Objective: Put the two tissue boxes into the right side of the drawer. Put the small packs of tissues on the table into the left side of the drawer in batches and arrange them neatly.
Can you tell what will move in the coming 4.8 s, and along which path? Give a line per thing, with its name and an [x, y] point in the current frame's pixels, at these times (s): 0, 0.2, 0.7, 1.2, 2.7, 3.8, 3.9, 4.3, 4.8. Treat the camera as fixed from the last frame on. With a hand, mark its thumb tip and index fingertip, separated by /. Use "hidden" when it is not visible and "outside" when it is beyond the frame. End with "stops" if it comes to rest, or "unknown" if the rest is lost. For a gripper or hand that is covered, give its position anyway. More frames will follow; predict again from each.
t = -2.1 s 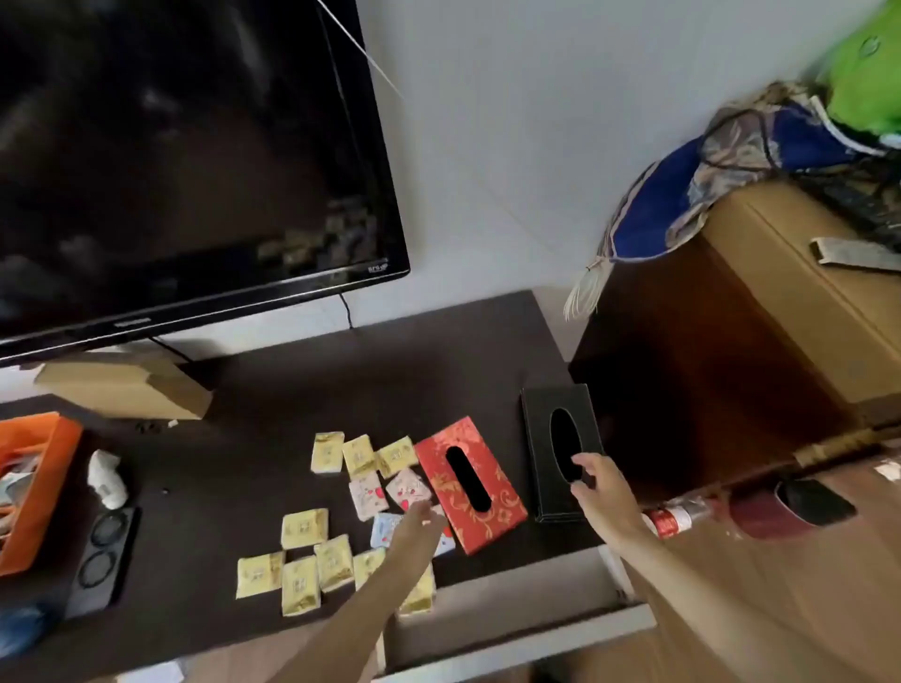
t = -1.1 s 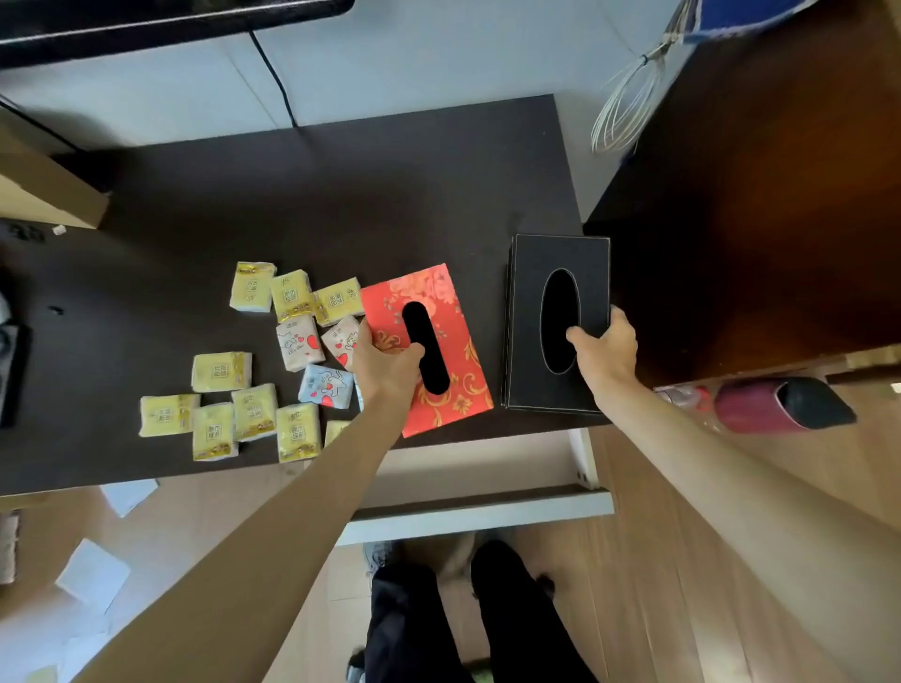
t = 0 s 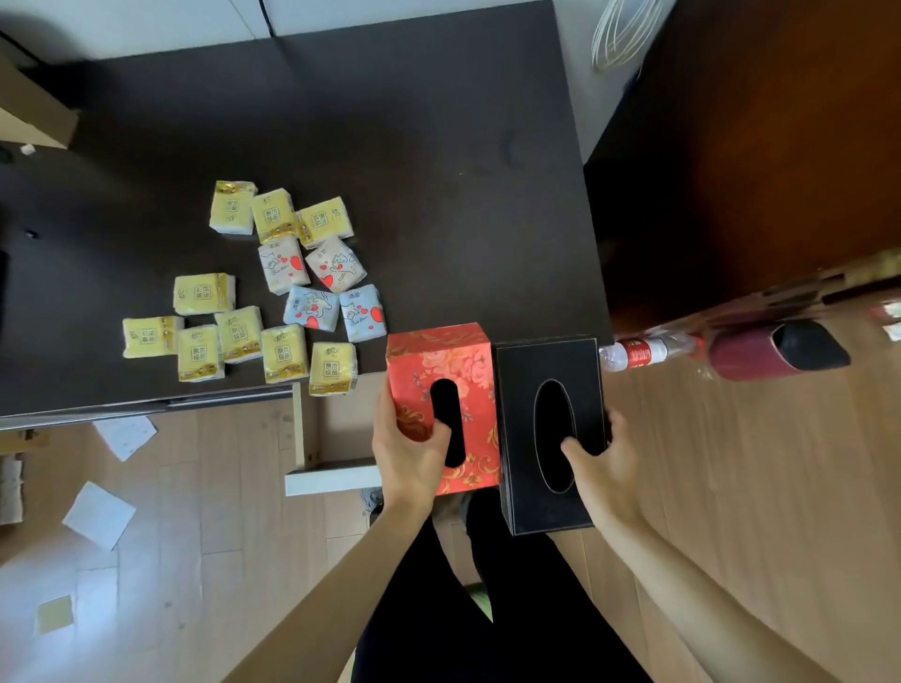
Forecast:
red floral tissue box: [445, 411] [448, 428] [453, 473] [446, 470] [460, 479] [455, 487] stops
black leather tissue box: [552, 434] [570, 407] [545, 448] [525, 444] [537, 456] [523, 437] stops
yellow tissue pack: [284, 353] [284, 353] [284, 353] [284, 353] [284, 353] [293, 356] [290, 360] [338, 431] [361, 416]
yellow tissue pack: [332, 368] [332, 368] [332, 368] [332, 368] [332, 368] [328, 369] [327, 376] [380, 426] [387, 415]
left hand: [446, 405]/[406, 373] [450, 424]/[412, 389] [448, 470]/[422, 436] [439, 458]/[413, 434] [448, 447]/[421, 406] [293, 376]/[290, 337] [288, 384]/[283, 345] [341, 459]/[329, 419] [366, 441]/[350, 398]
right hand: [563, 439]/[581, 407] [577, 422]/[598, 394] [554, 459]/[580, 424] [539, 463]/[574, 427] [529, 421]/[524, 380] [340, 373]/[346, 342] [341, 374]/[341, 351] [391, 422]/[388, 409] [390, 445]/[383, 378]

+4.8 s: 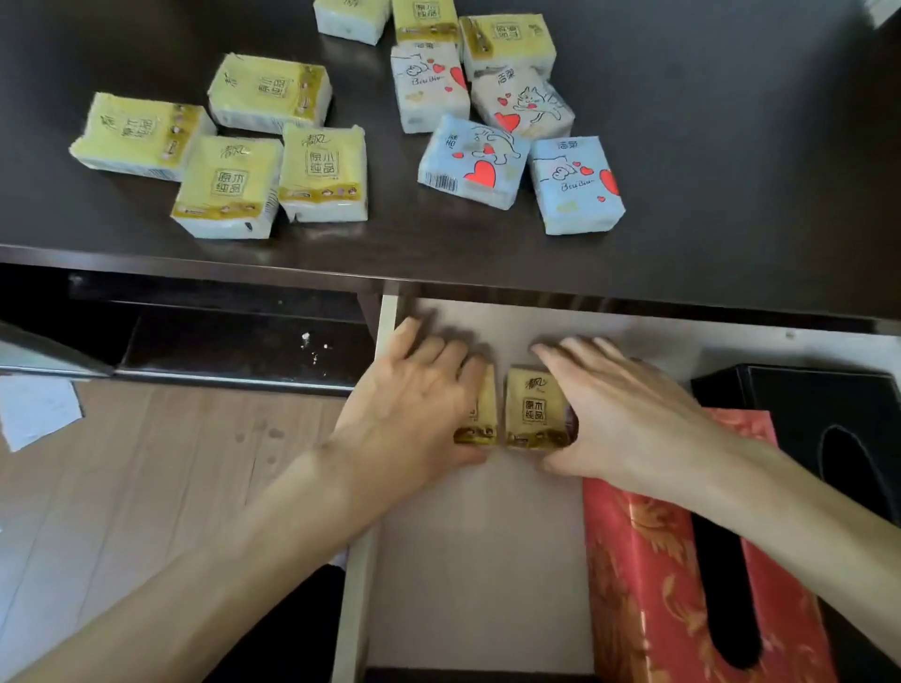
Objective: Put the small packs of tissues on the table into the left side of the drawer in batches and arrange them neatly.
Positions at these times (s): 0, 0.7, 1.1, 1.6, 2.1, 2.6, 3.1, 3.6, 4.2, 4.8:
blue cartoon tissue pack: [473, 161] [473, 161] [473, 161] [473, 161] [500, 206] [489, 249] [470, 515] [461, 543] [482, 492] [489, 497]
blue cartoon tissue pack: [576, 183] [576, 183] [576, 183] [576, 183] [596, 239] [583, 274] [551, 514] [544, 530] [547, 496] [551, 492]
left hand: [480, 454]/[463, 368] [487, 457]/[467, 384] [487, 446]/[475, 376] [512, 328]/[513, 270] [529, 252]/[487, 266] [510, 286]/[486, 269] [472, 566]/[488, 503] [484, 572]/[492, 471] [488, 499]/[480, 428] [506, 416]/[499, 365]
right hand: [536, 467]/[528, 344] [550, 471]/[540, 403] [545, 465]/[536, 401] [610, 312]/[582, 285] [593, 288]/[608, 274] [571, 334]/[594, 304] [547, 569]/[564, 522] [529, 558]/[525, 450] [534, 528]/[571, 462] [576, 362]/[556, 333]

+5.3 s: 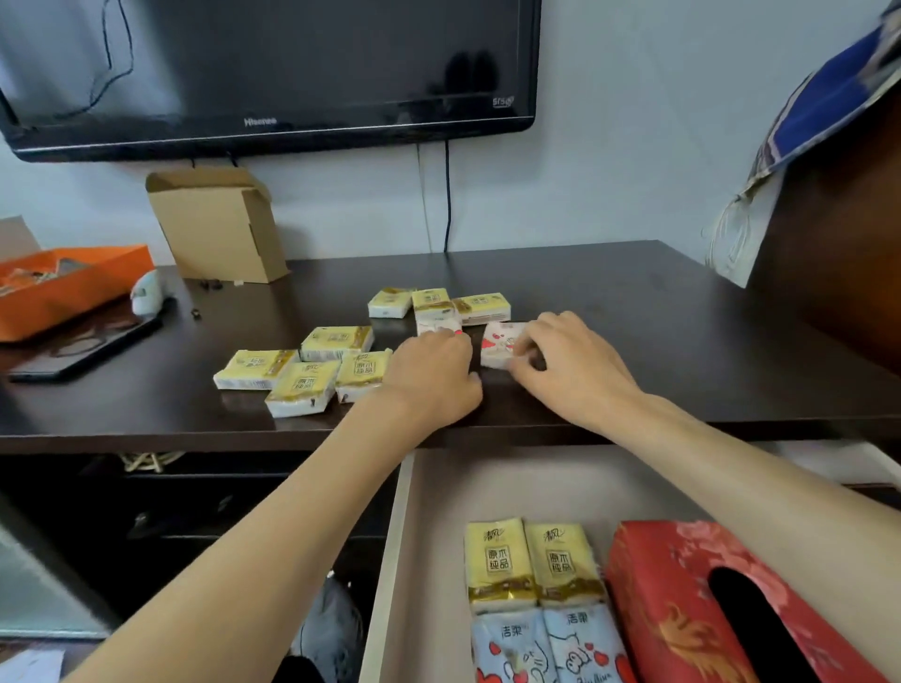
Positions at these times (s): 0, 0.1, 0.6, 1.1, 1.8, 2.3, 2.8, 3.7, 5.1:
yellow tissue pack: [500, 562] [500, 562] [500, 562] [500, 562] [500, 562] [500, 562] [500, 562] [518, 588] [500, 580]
yellow tissue pack: [565, 562] [565, 562] [565, 562] [565, 562] [565, 562] [565, 562] [565, 562] [561, 587] [567, 581]
yellow tissue pack: [303, 387] [303, 387] [303, 387] [303, 387] [303, 387] [303, 387] [303, 387] [303, 387] [333, 409]
yellow tissue pack: [363, 373] [363, 373] [363, 373] [363, 373] [363, 373] [363, 373] [363, 373] [363, 373] [405, 389]
blue cartoon tissue pack: [512, 648] [512, 648] [512, 648] [512, 648] [512, 648] [512, 648] [528, 680] outside outside
blue cartoon tissue pack: [588, 645] [588, 645] [588, 645] [588, 645] [588, 645] [588, 645] outside outside outside
pink cartoon tissue pack: [438, 327] [463, 367] [468, 376] [487, 475] outside outside outside outside outside
pink cartoon tissue pack: [504, 344] [509, 351] [509, 352] [583, 477] outside outside outside outside outside
left hand: [475, 368]/[462, 355] [467, 369]/[468, 353] [472, 402]/[462, 366] [512, 514]/[486, 450] outside outside outside/[533, 668] [509, 587]/[487, 607] [336, 430]/[335, 403]
right hand: [509, 358]/[519, 356] [493, 368]/[521, 364] [503, 362]/[494, 347] [593, 519]/[577, 467] outside outside outside [588, 594]/[536, 598] [386, 414]/[403, 403]

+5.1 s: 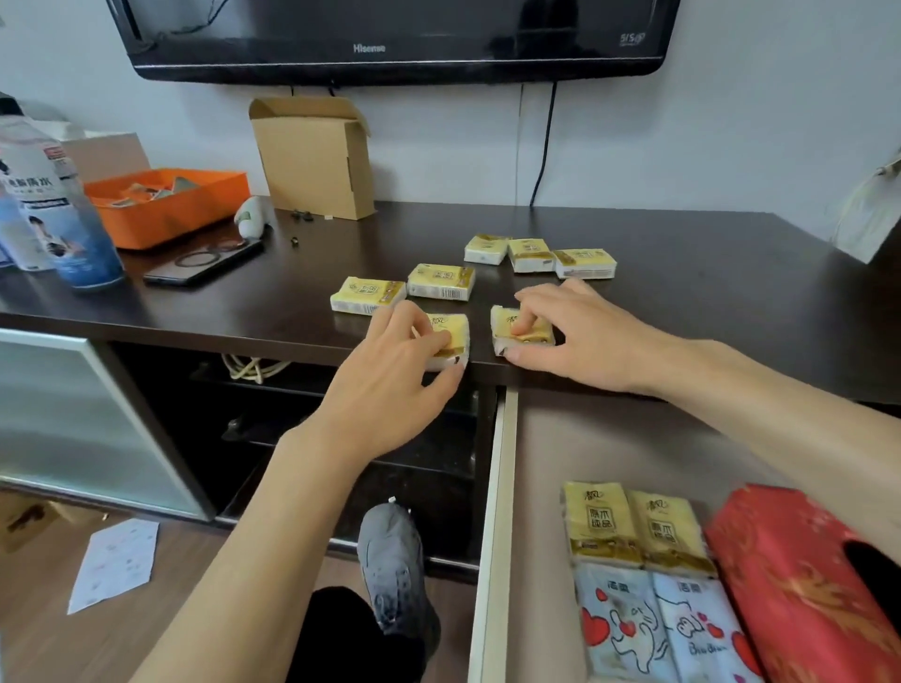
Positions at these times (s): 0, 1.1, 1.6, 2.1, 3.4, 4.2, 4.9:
yellow tissue pack: [443, 341] outside outside outside hidden outside outside
yellow tissue pack: [520, 330] outside outside outside hidden outside outside
yellow tissue pack: [367, 294] [367, 294] [367, 294] [367, 294] [414, 315] [560, 376] [630, 597]
yellow tissue pack: [441, 280] [441, 280] [441, 280] [441, 280] [467, 294] [621, 354] [726, 604]
left hand: [459, 358]/[451, 334] outside/[666, 655] outside outside [433, 327]/[410, 322] [573, 407]/[565, 373] [638, 668]/[661, 590]
right hand: [505, 350]/[520, 343] outside/[754, 620] outside outside [468, 313]/[469, 296] [608, 394]/[622, 346] outside/[736, 595]

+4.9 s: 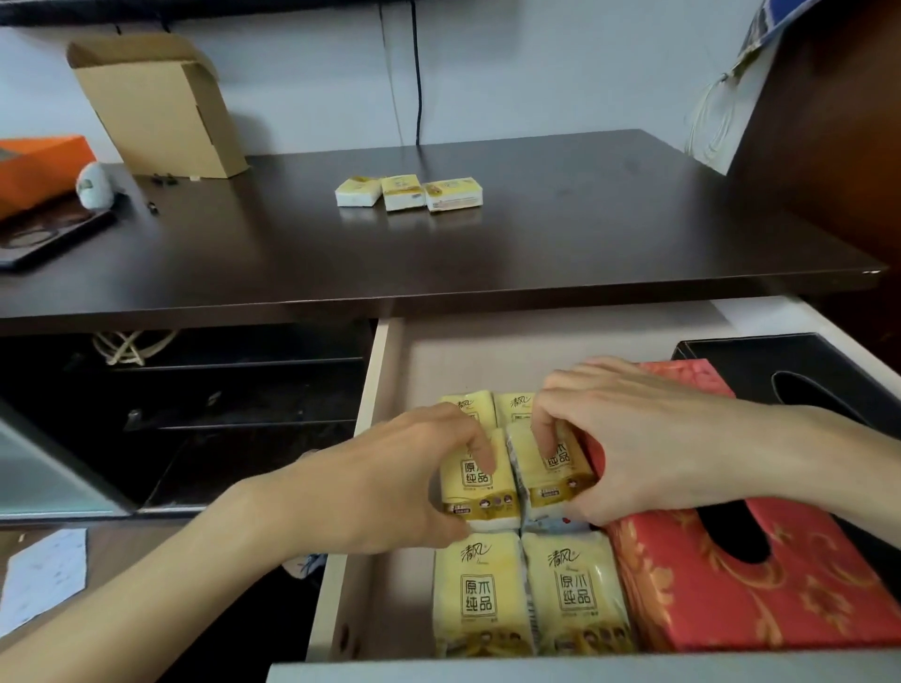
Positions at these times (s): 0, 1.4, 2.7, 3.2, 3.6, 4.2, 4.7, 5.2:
yellow tissue pack: [403, 192] [403, 192] [434, 256] [431, 257] [419, 264] [417, 266] [457, 334] [468, 402]
yellow tissue pack: [453, 194] [453, 194] [491, 202] [482, 214] [479, 231] [488, 239] [526, 328] [525, 400]
left hand: [476, 531]/[495, 465] [393, 242]/[408, 222] [438, 271]/[442, 251] [440, 276]/[438, 246] [432, 293]/[409, 226] [429, 296]/[409, 225] [468, 380]/[472, 294] [487, 418]/[488, 383]
right hand: [563, 523]/[549, 455] [463, 231]/[457, 211] [489, 249]/[512, 257] [455, 221]/[494, 178] [494, 244]/[508, 238] [494, 274]/[483, 218] [518, 378]/[511, 293] [512, 422]/[506, 386]

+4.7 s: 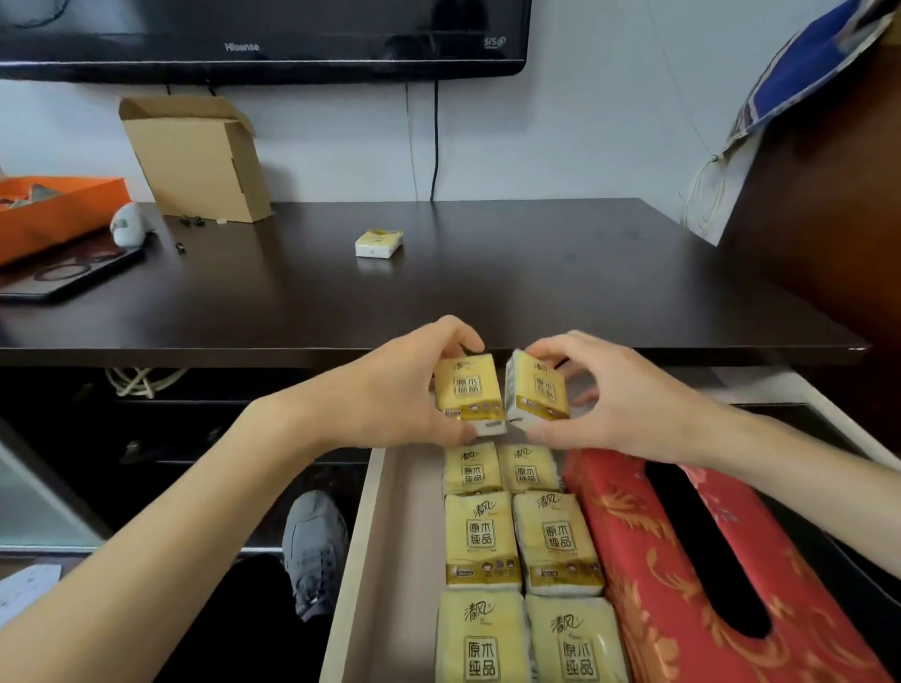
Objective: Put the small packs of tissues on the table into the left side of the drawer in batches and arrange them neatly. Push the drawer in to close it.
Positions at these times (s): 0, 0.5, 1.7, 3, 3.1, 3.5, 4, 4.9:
drawer with silver front: [619, 535] [619, 535] [619, 535] [619, 535] [619, 535] [619, 535] [629, 519] [584, 407]
yellow tissue pack: [470, 391] [476, 457] [457, 443] [476, 459] [476, 459] [475, 462] [501, 500] [501, 500]
yellow tissue pack: [536, 390] [531, 457] [507, 437] hidden hidden hidden hidden hidden
yellow tissue pack: [379, 244] [379, 244] [364, 240] [521, 444] [526, 446] [536, 453] [582, 490] [582, 490]
left hand: [479, 437]/[486, 353] [494, 473]/[495, 437] [325, 374]/[328, 372] [489, 469]/[493, 432] [491, 472]/[491, 431] [488, 479]/[488, 436] outside [502, 448]/[477, 414]
right hand: [527, 437]/[521, 353] [519, 479]/[512, 441] [357, 255]/[372, 232] [499, 441]/[510, 400] [517, 475]/[497, 413] [537, 460]/[522, 422] outside [716, 457]/[718, 414]

